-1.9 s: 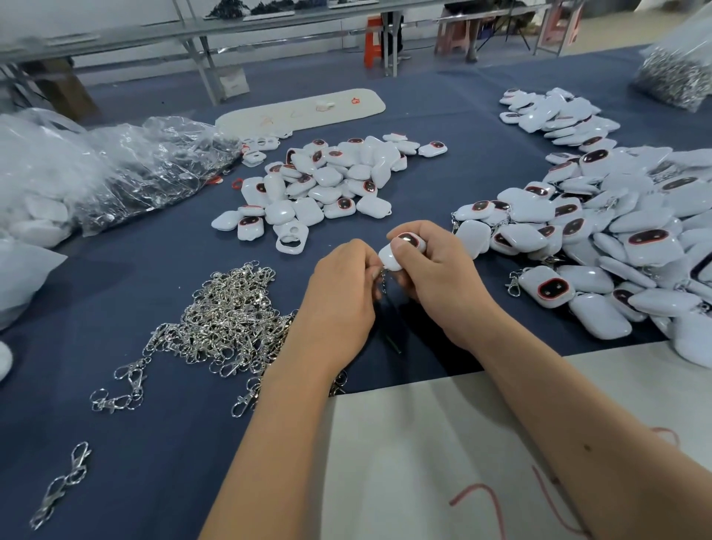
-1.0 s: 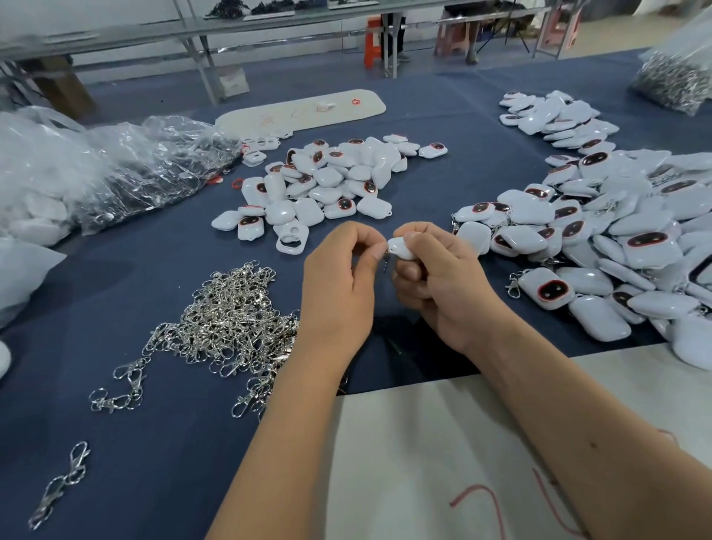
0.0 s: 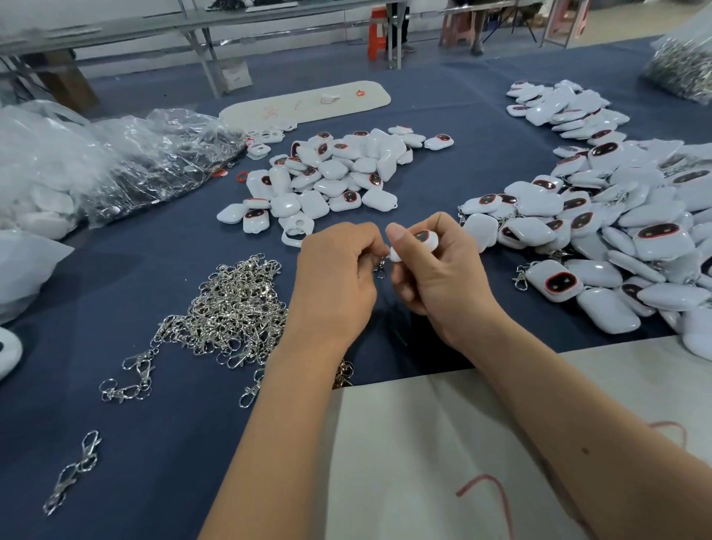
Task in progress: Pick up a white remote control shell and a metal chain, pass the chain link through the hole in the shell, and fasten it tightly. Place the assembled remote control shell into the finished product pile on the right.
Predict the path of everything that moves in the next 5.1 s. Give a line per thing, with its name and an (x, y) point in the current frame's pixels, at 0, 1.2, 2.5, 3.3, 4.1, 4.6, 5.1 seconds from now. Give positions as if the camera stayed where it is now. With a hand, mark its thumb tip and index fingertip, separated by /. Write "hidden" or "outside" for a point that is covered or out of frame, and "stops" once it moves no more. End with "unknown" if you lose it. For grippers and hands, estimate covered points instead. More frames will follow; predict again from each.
white remote control shell: (414, 244) (411, 233) (409, 229) (411, 233) (446, 244) (468, 251) (468, 251)
metal chain with clasp: (380, 265) (384, 259) (367, 231) (381, 249) (416, 262) (438, 269) (438, 269)
white remote control shell: (379, 200) (379, 200) (379, 200) (379, 200) (379, 200) (369, 202) (367, 217)
metal chain with clasp: hidden hidden hidden hidden hidden (346, 321) (342, 259)
left hand: (361, 256)/(381, 257) (360, 258)/(377, 263) (380, 247)/(387, 242) (367, 249)/(375, 254) (351, 285)/(341, 280) (351, 335)/(338, 319) (344, 267)/(335, 267)
right hand: (392, 221)/(412, 242) (389, 240)/(397, 235) (402, 234)/(397, 217) (401, 236)/(401, 222) (400, 237)/(397, 229) (356, 239)/(357, 203) (362, 214)/(369, 209)

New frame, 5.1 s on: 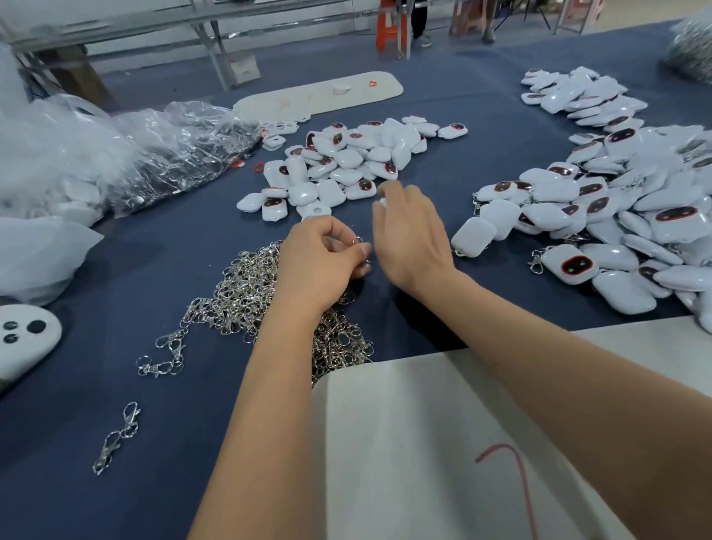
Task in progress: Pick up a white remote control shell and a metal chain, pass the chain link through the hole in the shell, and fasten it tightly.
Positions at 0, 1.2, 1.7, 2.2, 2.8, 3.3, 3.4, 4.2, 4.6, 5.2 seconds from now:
white remote control shell: (384, 204) (426, 237) (427, 239) (431, 233) (428, 233) (423, 234) (423, 233) (432, 231) stops
metal chain with clasp: (360, 244) (386, 248) (394, 240) (394, 238) (392, 239) (393, 241) stops
left hand: (362, 252)/(355, 251) (386, 236)/(389, 230) (391, 240)/(392, 244) (381, 232)/(386, 235) (382, 234)/(391, 238) (379, 237)/(388, 242) (378, 235)/(388, 241) (378, 233)/(387, 237) (388, 228)/(397, 233) (385, 226)/(391, 230)
right hand: (380, 201)/(386, 196) (398, 236)/(392, 238) (403, 238)/(391, 235) (400, 229)/(395, 236) (403, 229)/(395, 234) (404, 232)/(394, 235) (404, 232)/(395, 235) (401, 228)/(396, 234) (406, 222)/(398, 229) (399, 224)/(397, 232)

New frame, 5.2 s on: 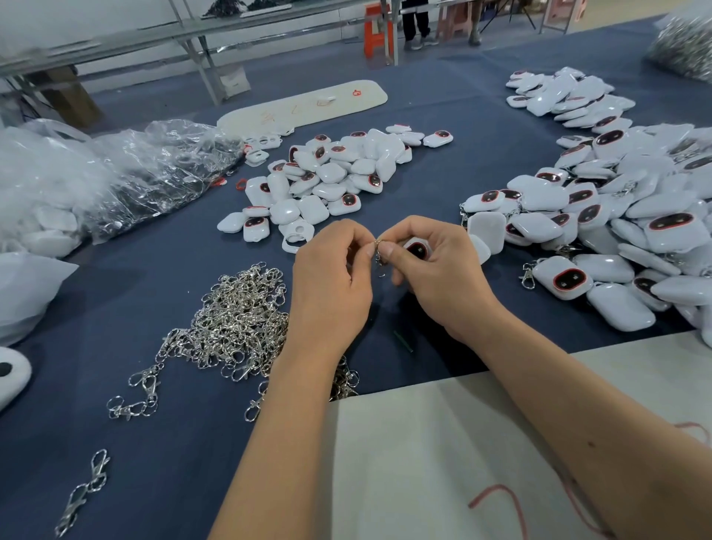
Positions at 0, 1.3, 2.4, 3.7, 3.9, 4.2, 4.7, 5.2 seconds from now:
white remote control shell: (417, 248) (418, 241) (412, 242) (391, 233) (397, 234) (395, 224) stops
metal chain with clasp: (380, 263) (403, 273) (394, 253) (359, 257) (366, 260) (368, 232) stops
left hand: (366, 246)/(373, 250) (389, 273)/(394, 278) (382, 251)/(392, 245) (354, 239)/(359, 236) (360, 250)/(374, 250) (360, 235)/(366, 229) (357, 238)/(366, 241) (362, 241)/(369, 240)
right hand: (381, 243)/(379, 252) (400, 227)/(411, 229) (404, 218)/(423, 233) (380, 241)/(384, 226) (384, 236)/(388, 233) (390, 233)/(386, 213) (388, 236)/(386, 215) (393, 233)/(388, 208)

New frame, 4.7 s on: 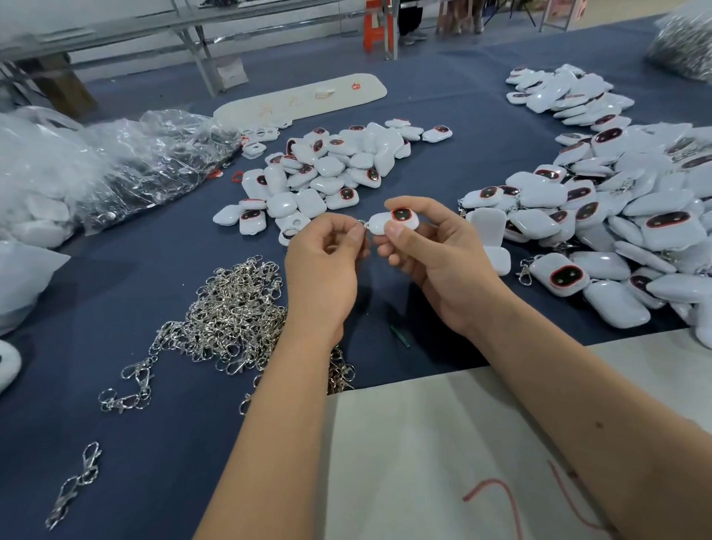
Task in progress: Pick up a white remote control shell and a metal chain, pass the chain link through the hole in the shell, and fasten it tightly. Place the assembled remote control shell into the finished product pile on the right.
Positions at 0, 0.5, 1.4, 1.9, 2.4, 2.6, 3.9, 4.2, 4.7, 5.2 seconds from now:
white remote control shell: (393, 222) (394, 219) (420, 220) (464, 207) stops
metal chain with clasp: (366, 227) (367, 228) (391, 245) (420, 244) (420, 244) (420, 244) hidden hidden hidden hidden
white remote control shell: hidden hidden hidden hidden hidden hidden (419, 242) (412, 253) stops
metal chain with clasp: hidden hidden hidden hidden (272, 267) (271, 267) (350, 284) (357, 268) (368, 265) (368, 274)
left hand: (354, 232)/(364, 235) (360, 234)/(367, 234) (341, 241)/(343, 229) (283, 271)/(281, 263) (258, 275)/(266, 267) (254, 269)/(260, 269) (361, 262)/(353, 265) (358, 252)/(356, 251) (360, 247)/(360, 249) (359, 261)/(364, 267)
right hand: (386, 231)/(385, 209) (391, 227)/(386, 202) (406, 217)/(419, 200) (343, 240)/(325, 202) (310, 241)/(298, 214) (306, 240)/(293, 196) (391, 242)/(379, 241) (372, 253)/(368, 256) (372, 252)/(368, 251) (371, 258)/(367, 259)

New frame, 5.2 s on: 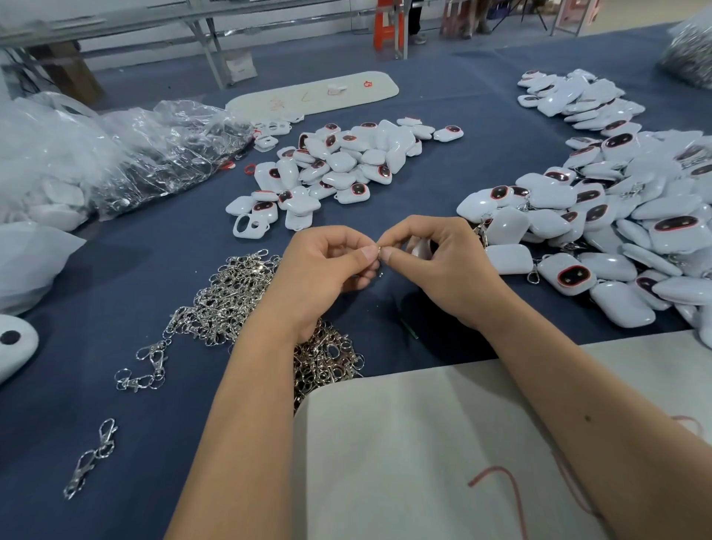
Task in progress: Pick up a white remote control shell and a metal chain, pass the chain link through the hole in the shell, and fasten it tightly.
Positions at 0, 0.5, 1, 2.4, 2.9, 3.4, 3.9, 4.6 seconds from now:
white remote control shell: (422, 248) (417, 255) (419, 252) (418, 253) (425, 247) (434, 240) (434, 239) (423, 231)
metal chain with clasp: (379, 267) (375, 272) (379, 261) (378, 266) (383, 255) (392, 251) (388, 251) (385, 256)
left hand: (371, 254)/(377, 259) (366, 261)/(372, 269) (364, 255)/(373, 260) (366, 255)/(372, 261) (370, 243)/(378, 249) (376, 236)/(384, 242) (374, 232)/(382, 238) (373, 244)/(379, 251)
right hand: (383, 251)/(379, 252) (385, 261)/(379, 260) (386, 254)/(380, 256) (387, 255)/(383, 258) (388, 247)/(390, 246) (394, 239)/(393, 240) (392, 236)/(393, 238) (408, 208)/(413, 221)

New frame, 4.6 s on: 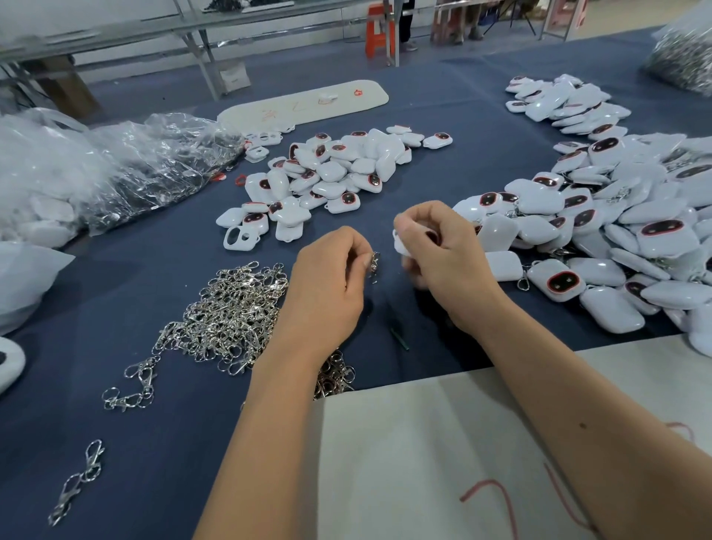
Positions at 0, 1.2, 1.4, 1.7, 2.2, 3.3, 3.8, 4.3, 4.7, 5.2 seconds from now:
white remote control shell: (412, 241) (412, 247) (410, 248) (412, 243) (404, 242) (392, 227) (393, 231) (396, 226) (386, 230) (395, 230)
metal chain with clasp: (374, 267) (396, 277) (393, 281) (392, 255) (386, 256) (369, 240) (362, 253) (367, 253) (357, 230) (368, 245)
left hand: (362, 255)/(368, 261) (371, 266)/(383, 273) (368, 265)/(383, 268) (377, 255)/(384, 258) (375, 245)/(380, 234) (364, 240)/(361, 228) (354, 245)/(361, 239) (369, 242)/(372, 238) (354, 238)/(354, 232) (353, 249)/(367, 247)
right hand: (396, 218)/(402, 231) (401, 227)/(407, 247) (403, 227)/(411, 246) (404, 222)/(407, 240) (395, 226)/(397, 240) (383, 233)/(375, 218) (384, 227)/(377, 230) (385, 224)/(384, 221) (374, 234)/(373, 225) (383, 228)/(382, 227)

